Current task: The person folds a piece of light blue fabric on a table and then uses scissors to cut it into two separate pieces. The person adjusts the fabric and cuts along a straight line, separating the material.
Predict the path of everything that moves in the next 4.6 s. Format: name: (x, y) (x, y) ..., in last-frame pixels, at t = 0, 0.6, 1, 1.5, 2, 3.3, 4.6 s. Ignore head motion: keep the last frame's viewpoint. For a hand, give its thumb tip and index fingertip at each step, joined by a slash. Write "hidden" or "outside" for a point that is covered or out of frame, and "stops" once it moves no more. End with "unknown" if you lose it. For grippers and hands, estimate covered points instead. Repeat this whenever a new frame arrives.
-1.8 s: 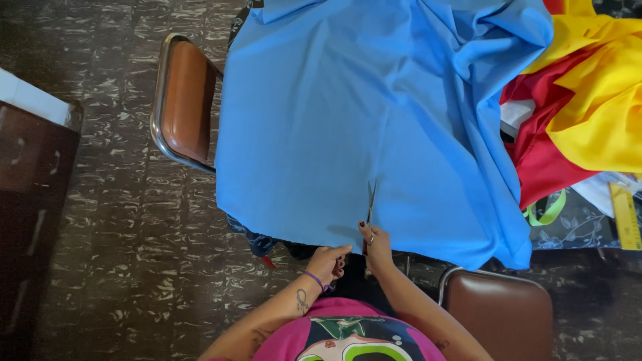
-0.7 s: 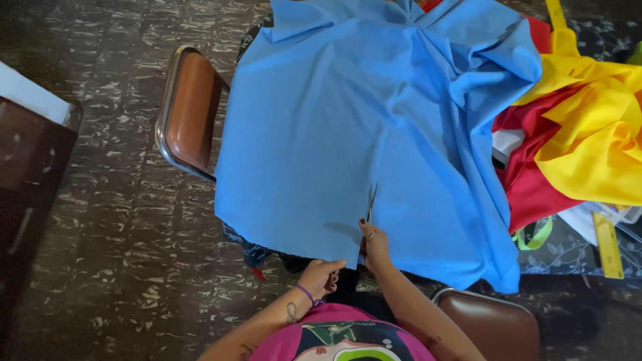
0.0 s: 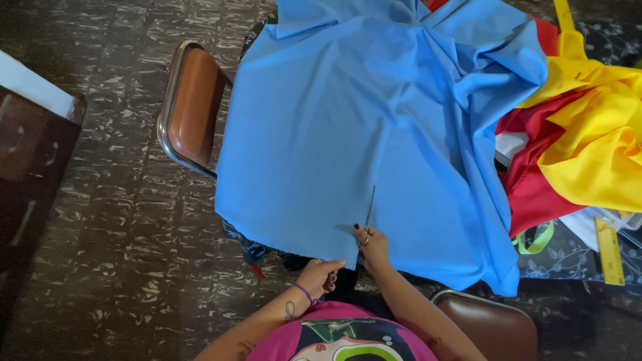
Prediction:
metal scissors: (368, 218) (370, 199) (370, 199) (370, 202) (372, 194) (378, 180) (378, 172)
left hand: (346, 260)/(325, 270) (344, 261)/(319, 272) (343, 261)/(318, 273) (343, 261)/(318, 273) (341, 261)/(312, 272) (338, 268)/(320, 280) (338, 270)/(322, 283)
right hand: (354, 223)/(364, 237) (360, 202)/(373, 224) (360, 201)/(368, 222) (357, 204)/(368, 222) (363, 195)/(373, 217) (370, 181)/(375, 202) (366, 175)/(380, 191)

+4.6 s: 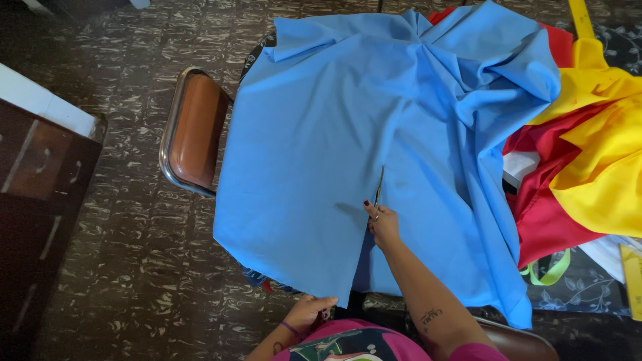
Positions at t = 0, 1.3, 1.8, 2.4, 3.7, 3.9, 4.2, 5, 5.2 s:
light blue fabric: (373, 157) (376, 155) (375, 156) (380, 163) (385, 150) (384, 145) (380, 146) stops
metal scissors: (377, 197) (382, 177) (383, 185) (454, 240) (396, 230) (394, 220) (396, 230) (398, 231) (396, 220)
left hand: (337, 298)/(320, 312) (337, 299)/(334, 302) (336, 295)/(319, 309) (287, 272)/(285, 262) (359, 281)/(387, 278) (370, 276)/(384, 277) (376, 275)/(389, 274) stops
right hand: (364, 200)/(379, 217) (372, 176)/(384, 197) (368, 187)/(381, 202) (445, 260)/(465, 249) (387, 239)/(391, 248) (383, 229)/(386, 237) (387, 242)/(389, 248) (388, 241)/(388, 248) (386, 231)/(386, 239)

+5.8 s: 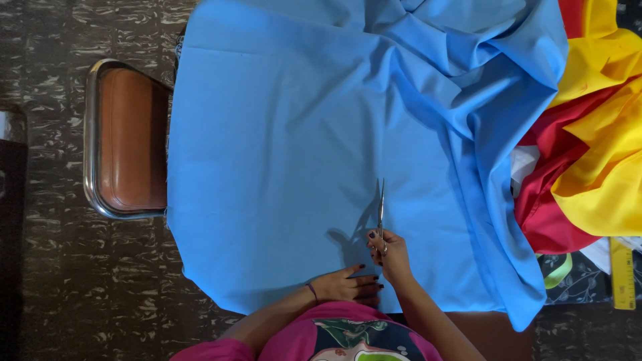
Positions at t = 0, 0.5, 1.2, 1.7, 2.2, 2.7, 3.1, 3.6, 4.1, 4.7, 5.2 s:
metal scissors: (380, 221) (381, 220) (381, 220) (380, 210) (381, 202) (381, 202) (380, 199) (382, 185) (384, 183) (384, 183) (383, 175)
right hand: (370, 231)/(368, 237) (370, 232)/(369, 237) (368, 234)/(370, 240) (372, 220)/(370, 232) (371, 212)/(370, 222) (368, 214)/(368, 218) (368, 210)/(370, 219) (371, 194)/(374, 208) (373, 192)/(377, 207) (371, 195)/(374, 202) (373, 185)/(380, 199)

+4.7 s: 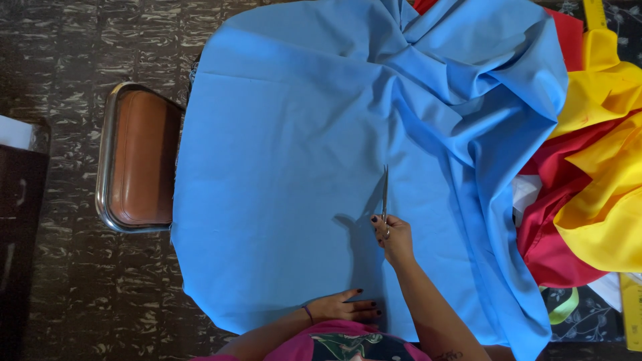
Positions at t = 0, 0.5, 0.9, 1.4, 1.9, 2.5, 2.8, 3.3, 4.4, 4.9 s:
metal scissors: (385, 205) (384, 197) (386, 186) (387, 186) (387, 186) (388, 168) (388, 168) (389, 169) (390, 150) (391, 152)
right hand: (371, 216)/(374, 223) (373, 206)/(380, 221) (376, 193)/(377, 206) (374, 195)/(381, 208) (373, 197)/(376, 206) (378, 175)/(383, 191) (378, 175)/(387, 193) (375, 179)/(379, 187) (380, 156)/(388, 173) (378, 161)/(384, 171)

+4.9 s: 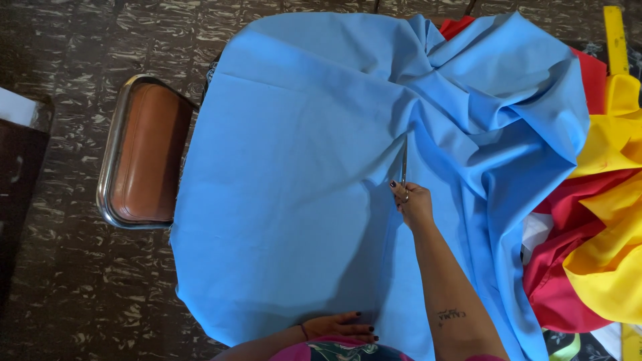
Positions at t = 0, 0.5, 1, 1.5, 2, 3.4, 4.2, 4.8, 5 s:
light blue fabric: (370, 185) (373, 197) (377, 213) (384, 218) (387, 225) (372, 177) (374, 201) (379, 169) (380, 163)
metal scissors: (404, 173) (400, 233) (419, 301) (424, 334) (458, 323) (457, 200) (443, 292) (446, 163) (457, 184)
left hand: (358, 345)/(375, 343) (358, 337)/(375, 335) (269, 323)/(256, 289) outside (289, 342)/(289, 335) (189, 151)/(157, 147) (307, 314)/(309, 295) (297, 145)/(294, 122) (286, 163)/(276, 150)
right hand: (390, 181)/(395, 192) (387, 243)/(395, 256) (417, 329)/(430, 310) (430, 360)/(434, 360) (443, 346)/(451, 338) (444, 219)/(467, 202) (434, 319)/(450, 313) (439, 186)/(454, 168) (450, 204)/(470, 195)

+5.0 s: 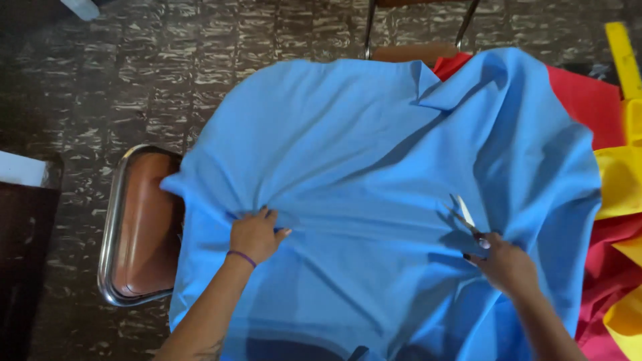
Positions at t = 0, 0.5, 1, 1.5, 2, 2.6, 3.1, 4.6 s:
light blue fabric: (386, 216) (391, 206) (387, 192) (386, 191) (385, 196) (389, 232) (392, 267) (382, 280)
metal scissors: (472, 229) (412, 156) (437, 95) (465, 105) (493, 132) (408, 337) outside (380, 354)
left hand: (287, 228)/(276, 212) (333, 179)/(323, 144) (317, 113)/(306, 92) (318, 108)/(309, 88) (324, 103)/(315, 81) outside/(379, 351) outside outside
right hand: (467, 252)/(487, 240) (421, 177)/(427, 152) (437, 126)/(447, 112) (494, 127)/(494, 121) (465, 158)/(483, 148) outside/(397, 355) outside outside

